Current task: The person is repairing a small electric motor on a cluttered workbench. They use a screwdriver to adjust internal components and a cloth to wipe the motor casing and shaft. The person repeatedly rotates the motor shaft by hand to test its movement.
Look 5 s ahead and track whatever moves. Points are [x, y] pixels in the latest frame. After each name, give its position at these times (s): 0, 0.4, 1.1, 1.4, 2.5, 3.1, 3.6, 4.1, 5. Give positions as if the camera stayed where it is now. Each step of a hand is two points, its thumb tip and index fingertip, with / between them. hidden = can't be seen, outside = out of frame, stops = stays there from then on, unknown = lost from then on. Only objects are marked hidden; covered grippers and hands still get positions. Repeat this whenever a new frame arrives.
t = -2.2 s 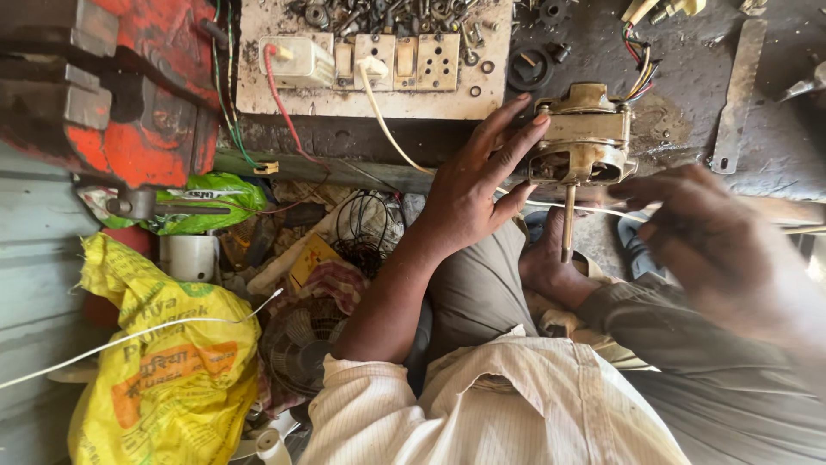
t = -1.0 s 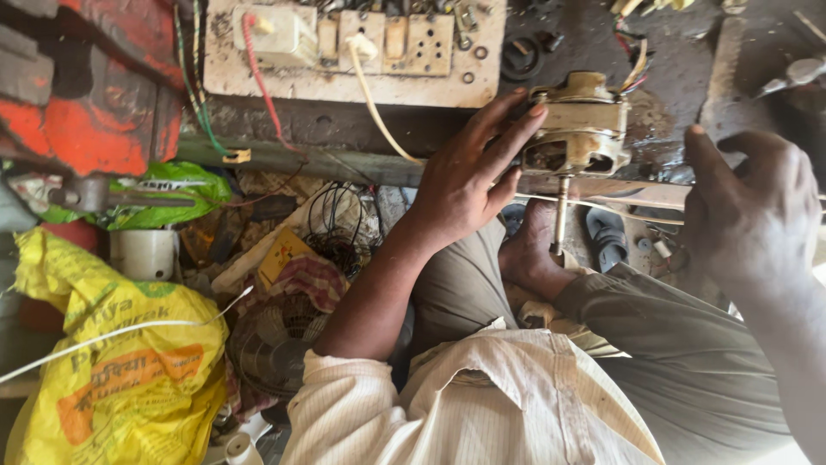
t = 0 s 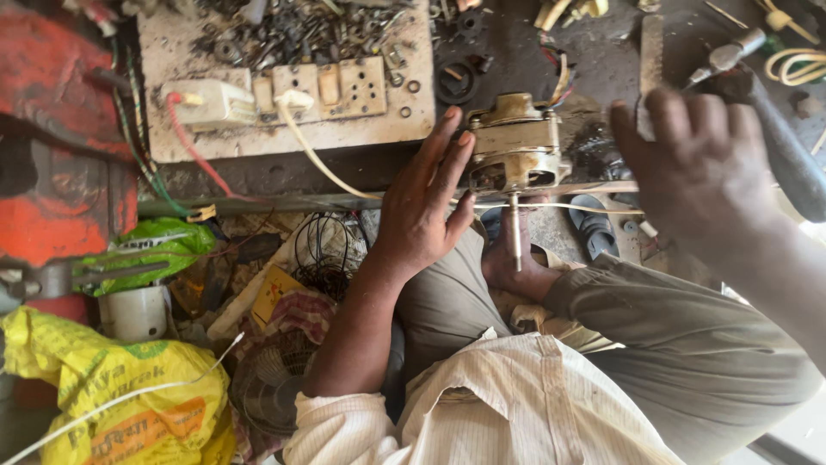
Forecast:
small metal electric motor with shaft: [515, 145] [526, 140] [528, 139] [529, 138] [490, 132] stops
crumpled stained cloth rag: hidden hidden hidden hidden hidden hidden outside outside [729, 289]
right hand: [648, 148]/[621, 111] [599, 217]/[576, 191] [562, 212]/[525, 185] [570, 213]/[549, 189] [645, 253]/[661, 224] [643, 275]/[663, 241] [628, 270]/[679, 202] [695, 306]/[724, 259] [643, 339]/[654, 267]

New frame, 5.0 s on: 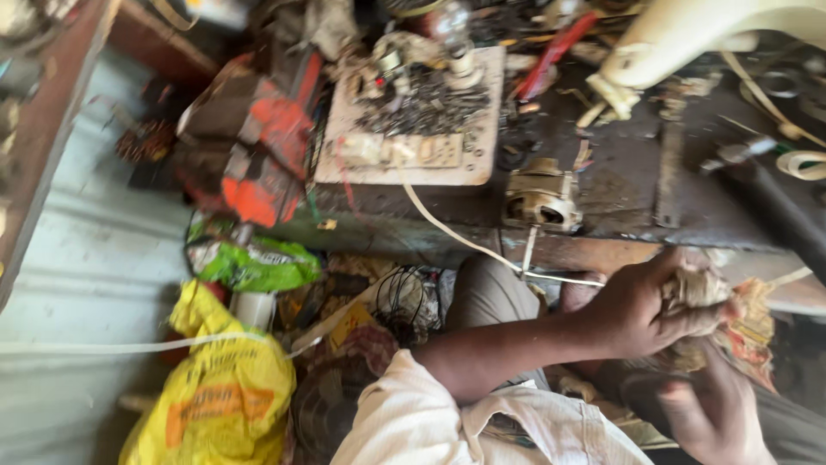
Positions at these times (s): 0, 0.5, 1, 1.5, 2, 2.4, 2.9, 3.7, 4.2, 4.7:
small metal electric motor with shaft: [542, 198] [542, 198] [542, 198] [542, 198] [542, 198] [542, 198] [542, 198] [542, 198] [544, 213] [530, 221]
crumpled stained cloth rag: [716, 314] [661, 330] [656, 306] [653, 313] [655, 359] [640, 342] [353, 85] [394, 62] stops
left hand: [717, 322]/[694, 290] [685, 356]/[702, 352] [679, 340]/[672, 319] [662, 366]/[659, 298] [651, 381]/[640, 355] [646, 365]/[658, 338] [385, 120]/[371, 89] [491, 204]/[476, 148] [580, 242]/[533, 161] [551, 257]/[545, 163]
right hand: [673, 389]/[686, 327] [672, 339]/[686, 302] [681, 317]/[676, 293] [684, 361]/[673, 307] [670, 393]/[679, 340] [674, 375]/[686, 330] [642, 367]/[663, 327] [647, 383]/[672, 333] [623, 391]/[641, 333] [613, 390]/[624, 329]

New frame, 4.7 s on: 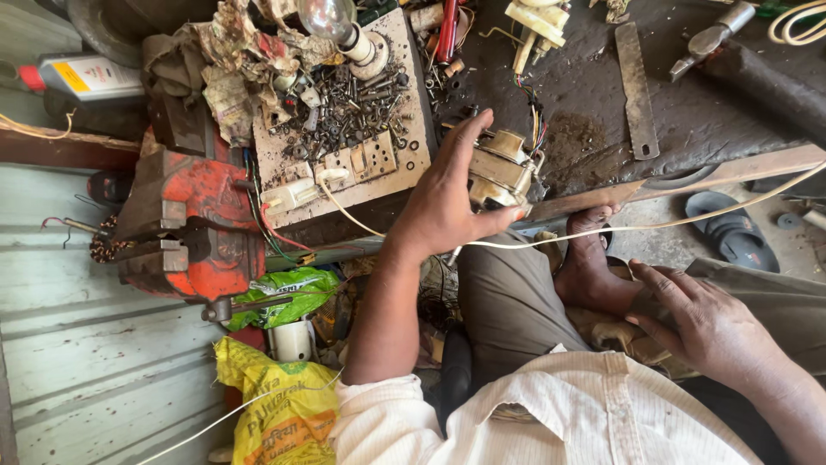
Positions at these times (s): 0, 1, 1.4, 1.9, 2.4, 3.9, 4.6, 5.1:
small metal electric motor with shaft: [498, 171] [510, 176] [506, 176] [507, 167] [501, 162] [557, 166] [573, 149] [564, 137]
left hand: [521, 216]/[481, 111] [526, 224]/[476, 109] [511, 224]/[481, 115] [530, 221]/[451, 141] [525, 193]/[448, 125] [529, 211]/[568, 97] [465, 205]/[455, 197] [467, 190]/[463, 189]
right hand: [636, 325]/[635, 257] [628, 324]/[624, 257] [636, 321]/[641, 253] [635, 309]/[643, 247] [524, 255]/[568, 209] [639, 290]/[690, 238] [657, 275]/[682, 228] [646, 287]/[656, 238]

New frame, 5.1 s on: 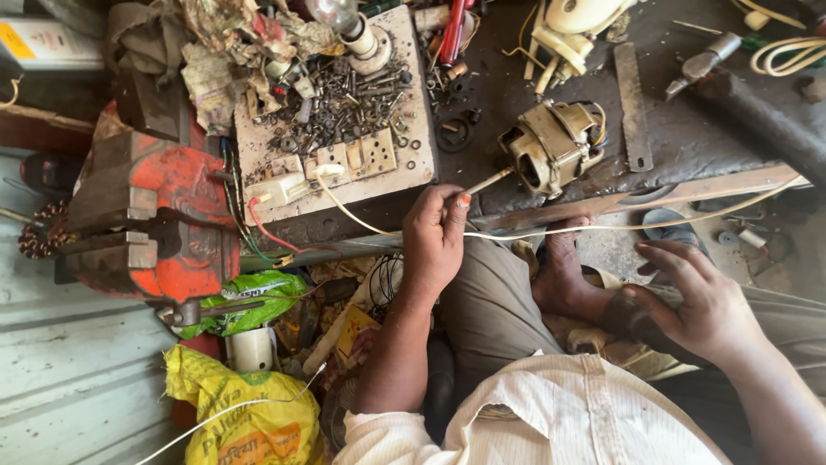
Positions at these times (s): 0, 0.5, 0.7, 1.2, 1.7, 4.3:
left hand: [466, 196]/[461, 195] [463, 194]/[461, 197] [461, 193]/[461, 196] [467, 197]/[460, 194] [466, 193]/[457, 195] [521, 213]/[556, 108]
right hand: [633, 294]/[644, 247] [592, 220]/[603, 178] [564, 206]/[573, 164] [561, 216]/[567, 189] [570, 231]/[574, 200] unknown

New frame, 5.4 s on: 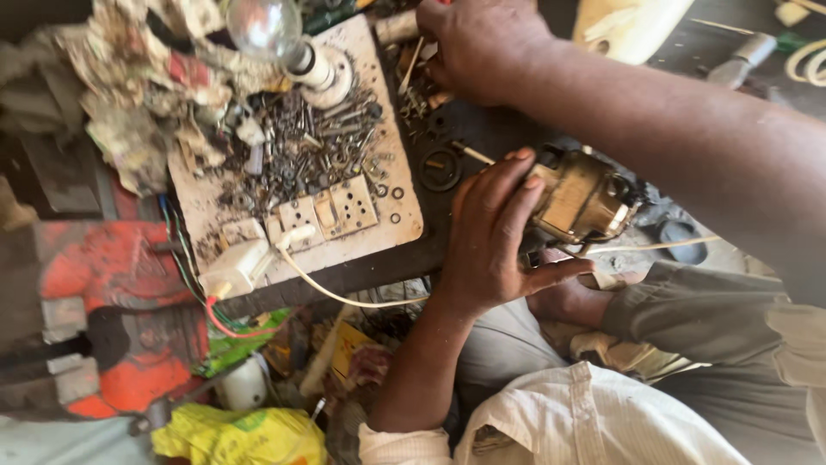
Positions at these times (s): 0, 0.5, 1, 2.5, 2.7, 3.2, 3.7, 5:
small metal electric motor with shaft: [576, 196] [575, 207] [553, 217] [541, 215] [538, 214] [548, 222] [552, 215] [552, 211]
red-handled screwdriver: [436, 10] [592, 34] [795, 191] [645, 347] [649, 352] [665, 348] [634, 354] [624, 341]
left hand: [589, 270]/[531, 181] [582, 268]/[526, 185] [572, 265]/[506, 179] [570, 266]/[503, 178] [570, 264]/[506, 179] [575, 285]/[503, 200] [555, 260]/[507, 206] [555, 262]/[505, 201]
right hand: [433, 71]/[433, 26] [614, 71]/[615, 73] [799, 333]/[802, 314] [672, 348]/[687, 331] [675, 345]/[694, 325] [695, 335]/[712, 328] [659, 337]/[670, 323] [647, 321]/[656, 313]

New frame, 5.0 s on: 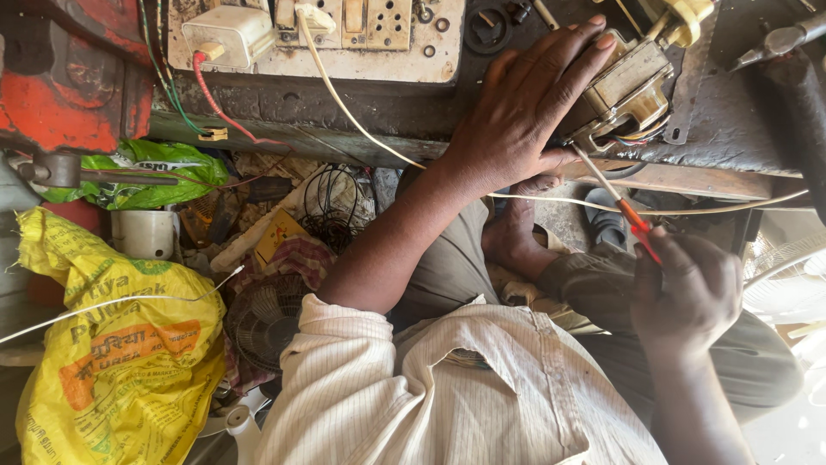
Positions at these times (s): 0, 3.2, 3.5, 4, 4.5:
small metal electric motor with shaft: [619, 88] [638, 84] stops
crumpled stained cloth rag: hidden outside [661, 77] [652, 91] [624, 1]
red-handled screwdriver: [640, 229] [637, 272] [636, 276] [626, 286] [641, 265]
left hand: [579, 167]/[603, 34] outside [635, 105]/[653, 23] [617, 61]/[642, 14] outside
right hand: [641, 243]/[656, 233] [640, 292]/[664, 282] [638, 294]/[664, 278] [629, 303]/[655, 280] [641, 294]/[669, 276]

